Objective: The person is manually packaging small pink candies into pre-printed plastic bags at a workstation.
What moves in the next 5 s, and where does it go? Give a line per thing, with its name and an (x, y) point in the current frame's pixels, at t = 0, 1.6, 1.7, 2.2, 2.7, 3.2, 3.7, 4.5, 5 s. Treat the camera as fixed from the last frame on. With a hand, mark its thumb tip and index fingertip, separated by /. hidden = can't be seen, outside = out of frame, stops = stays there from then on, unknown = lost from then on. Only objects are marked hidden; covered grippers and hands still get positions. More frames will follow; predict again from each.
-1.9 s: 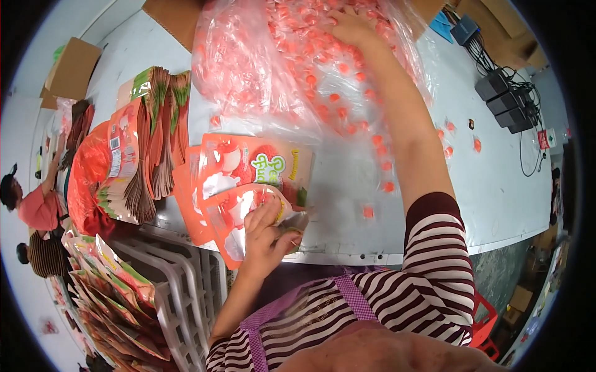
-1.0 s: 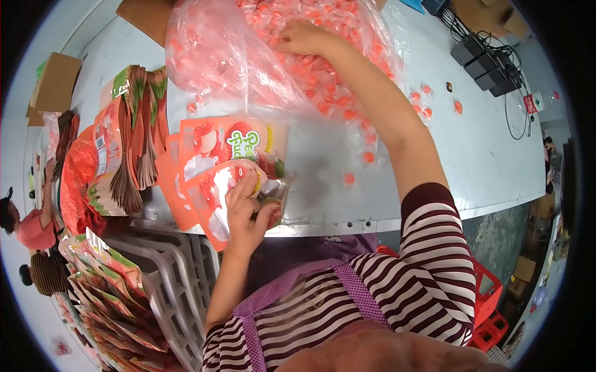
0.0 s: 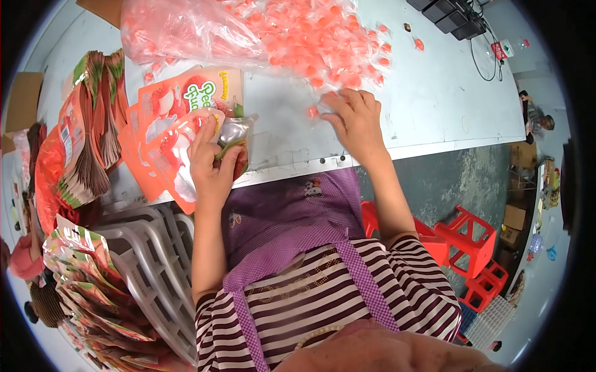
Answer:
handful of wrapped pink candies: hidden (306, 106) (299, 110) (297, 120) stops
right hand: (330, 116)/(329, 101) (301, 127)/(300, 106) (292, 134)/(292, 111) (320, 120)/(325, 97) (324, 114)/(334, 89) (311, 123)/(321, 96) (349, 103)/(362, 86) (326, 111)/(331, 87) (345, 89)/(352, 73)

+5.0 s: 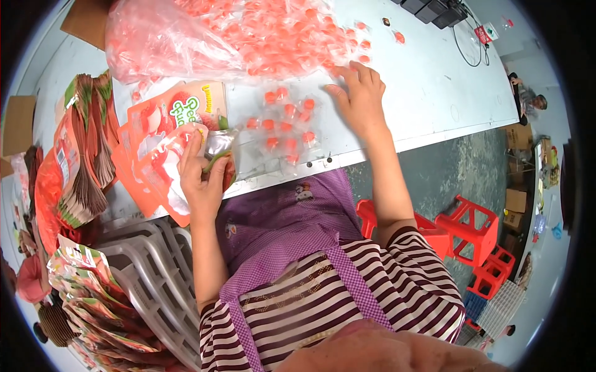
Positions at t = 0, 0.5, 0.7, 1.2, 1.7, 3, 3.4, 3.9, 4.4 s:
handful of wrapped pink candies: (284, 125) (284, 125) (284, 125) (284, 125) (284, 125) (273, 131) stops
right hand: (328, 91)/(334, 74) (336, 104)/(341, 93) (348, 92)/(352, 78) (359, 66)/(367, 53) (330, 109)/(328, 90) (283, 111)/(279, 87) (332, 80)/(335, 65) (322, 123)/(320, 101) (298, 158)/(276, 109)

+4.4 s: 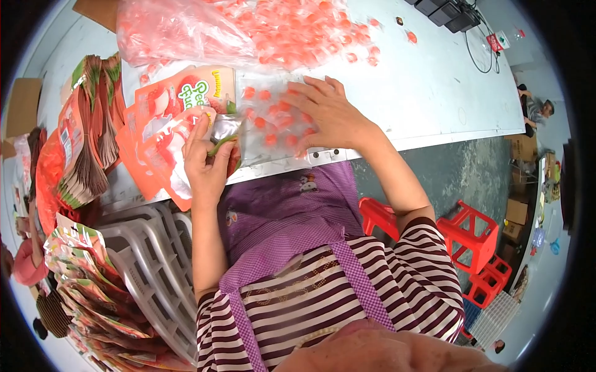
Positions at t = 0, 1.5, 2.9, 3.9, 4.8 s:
handful of wrapped pink candies: (281, 119) (277, 123) (249, 94) (247, 104) (240, 116)
left hand: (229, 145)/(214, 154) (222, 151)/(215, 146) (232, 145)/(225, 137) (230, 137)/(225, 128) (221, 137)/(221, 130)
right hand: (303, 148)/(284, 98) (313, 134)/(292, 121) (263, 63)/(239, 68) (249, 91)/(231, 92) (230, 95)/(223, 91)

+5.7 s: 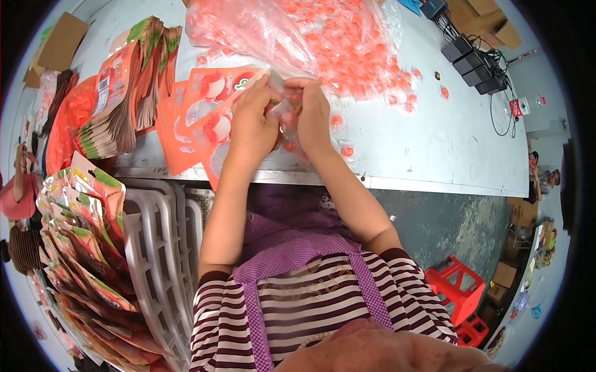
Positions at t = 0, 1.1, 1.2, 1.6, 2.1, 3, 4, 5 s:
pink printed candy pouch: (233, 128) (242, 116) (242, 116) (241, 116) (242, 115) (240, 114) (234, 128) (251, 135)
handful of wrapped pink candies: (289, 116) (308, 127) (309, 127) (306, 127) (298, 124) (299, 129) (308, 132) (312, 108)
left hand: (269, 114)/(279, 103) (267, 100)/(265, 98) (267, 100)/(264, 98) (261, 99)/(257, 97) (261, 98)/(256, 97) (261, 98)/(259, 98) (266, 130)/(268, 125) (291, 137)/(293, 134)
right hand: (306, 83)/(283, 84) (274, 144)/(275, 131) (273, 141)/(275, 132) (288, 145)/(288, 140) (289, 144)/(294, 104) (285, 151)/(287, 129) (296, 134)/(305, 132) (343, 98)/(322, 90)

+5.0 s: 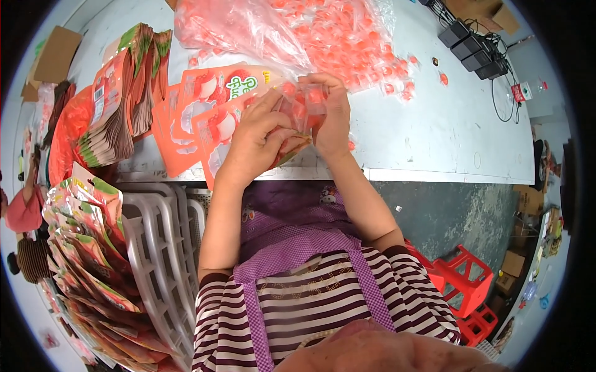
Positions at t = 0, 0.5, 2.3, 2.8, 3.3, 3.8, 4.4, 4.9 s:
pink printed candy pouch: (244, 133) (239, 138) (261, 151) (268, 159) (259, 199) (282, 214) (286, 157) (287, 178)
handful of wrapped pink candies: (304, 102) (299, 111) (273, 146) (291, 143) hidden hidden hidden hidden
left hand: (284, 132)/(286, 129) (283, 133)/(285, 132) (269, 160)/(269, 162) (286, 166)/(287, 162) (287, 200)/(283, 199) (290, 237)/(286, 237) (225, 207)/(225, 162) (238, 181)/(235, 177)
right hand: (334, 90)/(313, 83) (300, 104)/(300, 99) (338, 131)/(341, 122) (305, 102)/(301, 82) (296, 216)/(278, 191) (309, 232)/(291, 217) (329, 146)/(332, 142) (341, 147)/(343, 149)

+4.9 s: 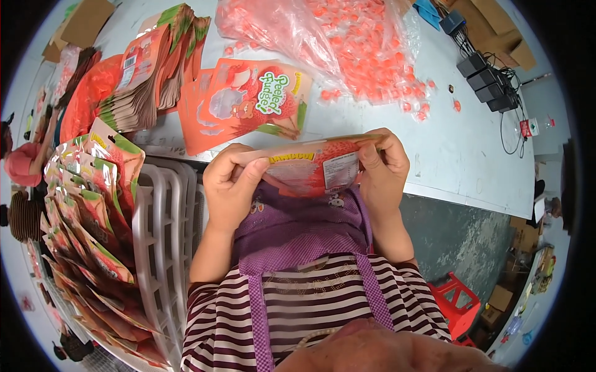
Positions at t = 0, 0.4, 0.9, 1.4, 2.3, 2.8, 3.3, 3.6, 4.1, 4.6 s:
pink printed candy pouch: (310, 167) (305, 170) (298, 194) (284, 212) hidden (91, 311) hidden hidden hidden hidden
pink printed candy pouch: (258, 97) (258, 97) (258, 97) (258, 97) (258, 97) (258, 97) (258, 97) (255, 94) (254, 116) (258, 116)
left hand: (263, 164)/(260, 160) (273, 170)/(269, 161) (288, 197)/(280, 184) (266, 221)/(263, 203) unknown
right hand: (363, 146)/(364, 150) (356, 157)/(352, 153) (314, 190)/(318, 180) (312, 203)/(309, 197) (306, 169)/(275, 168) (271, 195)/(257, 198) (288, 151)/(279, 144) (288, 116)/(293, 89) (294, 152)/(293, 127) (310, 118)/(316, 102)

